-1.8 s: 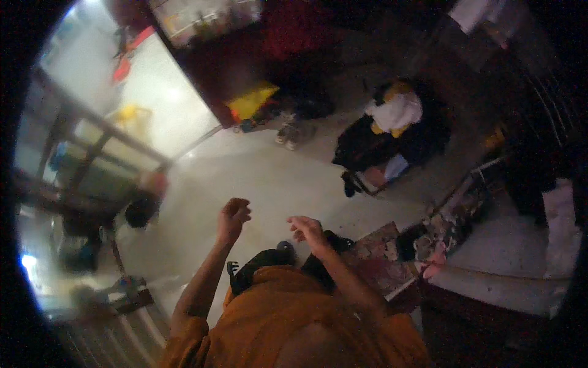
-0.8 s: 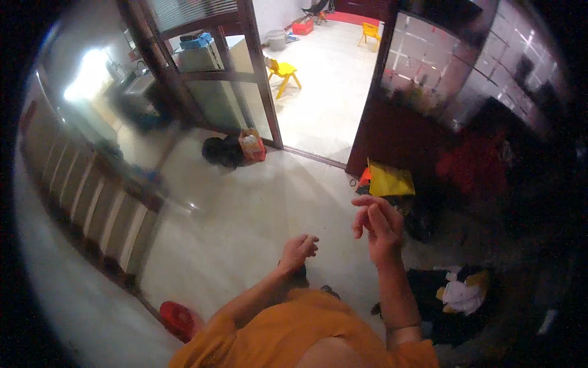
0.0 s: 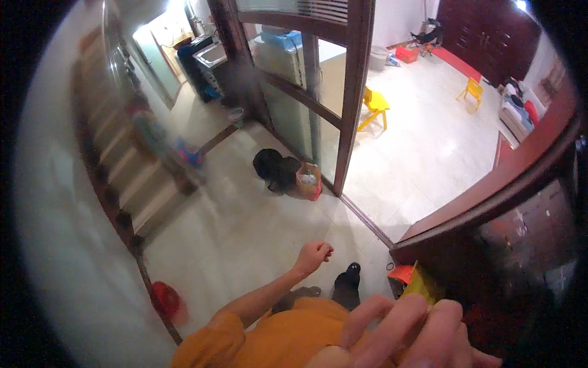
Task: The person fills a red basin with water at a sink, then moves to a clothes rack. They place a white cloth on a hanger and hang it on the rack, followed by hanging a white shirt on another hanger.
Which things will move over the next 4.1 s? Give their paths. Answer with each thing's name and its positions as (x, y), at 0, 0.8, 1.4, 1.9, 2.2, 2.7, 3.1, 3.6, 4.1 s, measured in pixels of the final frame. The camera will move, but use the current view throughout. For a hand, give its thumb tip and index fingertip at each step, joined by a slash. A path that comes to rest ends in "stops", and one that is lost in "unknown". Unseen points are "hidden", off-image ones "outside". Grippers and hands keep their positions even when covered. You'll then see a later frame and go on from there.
left hand: (328, 244)/(330, 251) (277, 184)/(282, 191) (210, 147)/(215, 149) (192, 120)/(196, 123) (183, 107)/(186, 110) (179, 88)/(182, 90) (175, 88)/(177, 88) (160, 77)/(161, 78) (156, 76)/(158, 77)
right hand: outside (345, 38)/(300, 47) (188, 46)/(174, 59) (174, 43)/(164, 52) (166, 41)/(159, 48) (167, 35)/(161, 41) (166, 36)/(161, 40) (151, 58)/(150, 59) (156, 63)/(156, 65)

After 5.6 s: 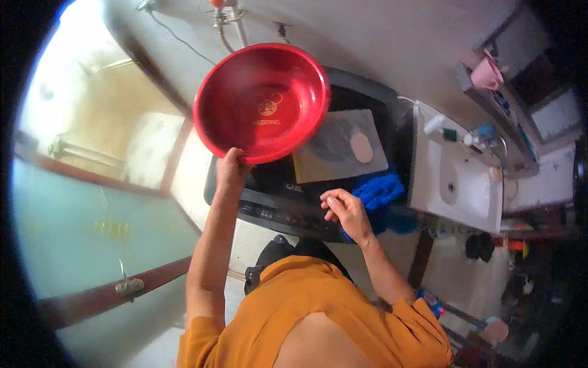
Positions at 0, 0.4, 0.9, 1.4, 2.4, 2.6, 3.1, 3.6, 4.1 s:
left hand: (239, 150)/(240, 152) (247, 148)/(240, 141) (160, 100)/(164, 113) (162, 18)/(154, 17) outside (185, 7)/(189, 3) (274, 31)/(286, 15) (466, 62)/(475, 46) (502, 105)/(504, 100)
right hand: (330, 198)/(324, 198) (276, 189)/(271, 189) (184, 166)/(184, 166) (168, 154)/(172, 156) (176, 139)/(183, 142) (183, 154)/(189, 154) (249, 217)/(249, 206) (354, 241)/(350, 225) (472, 190)/(465, 185)

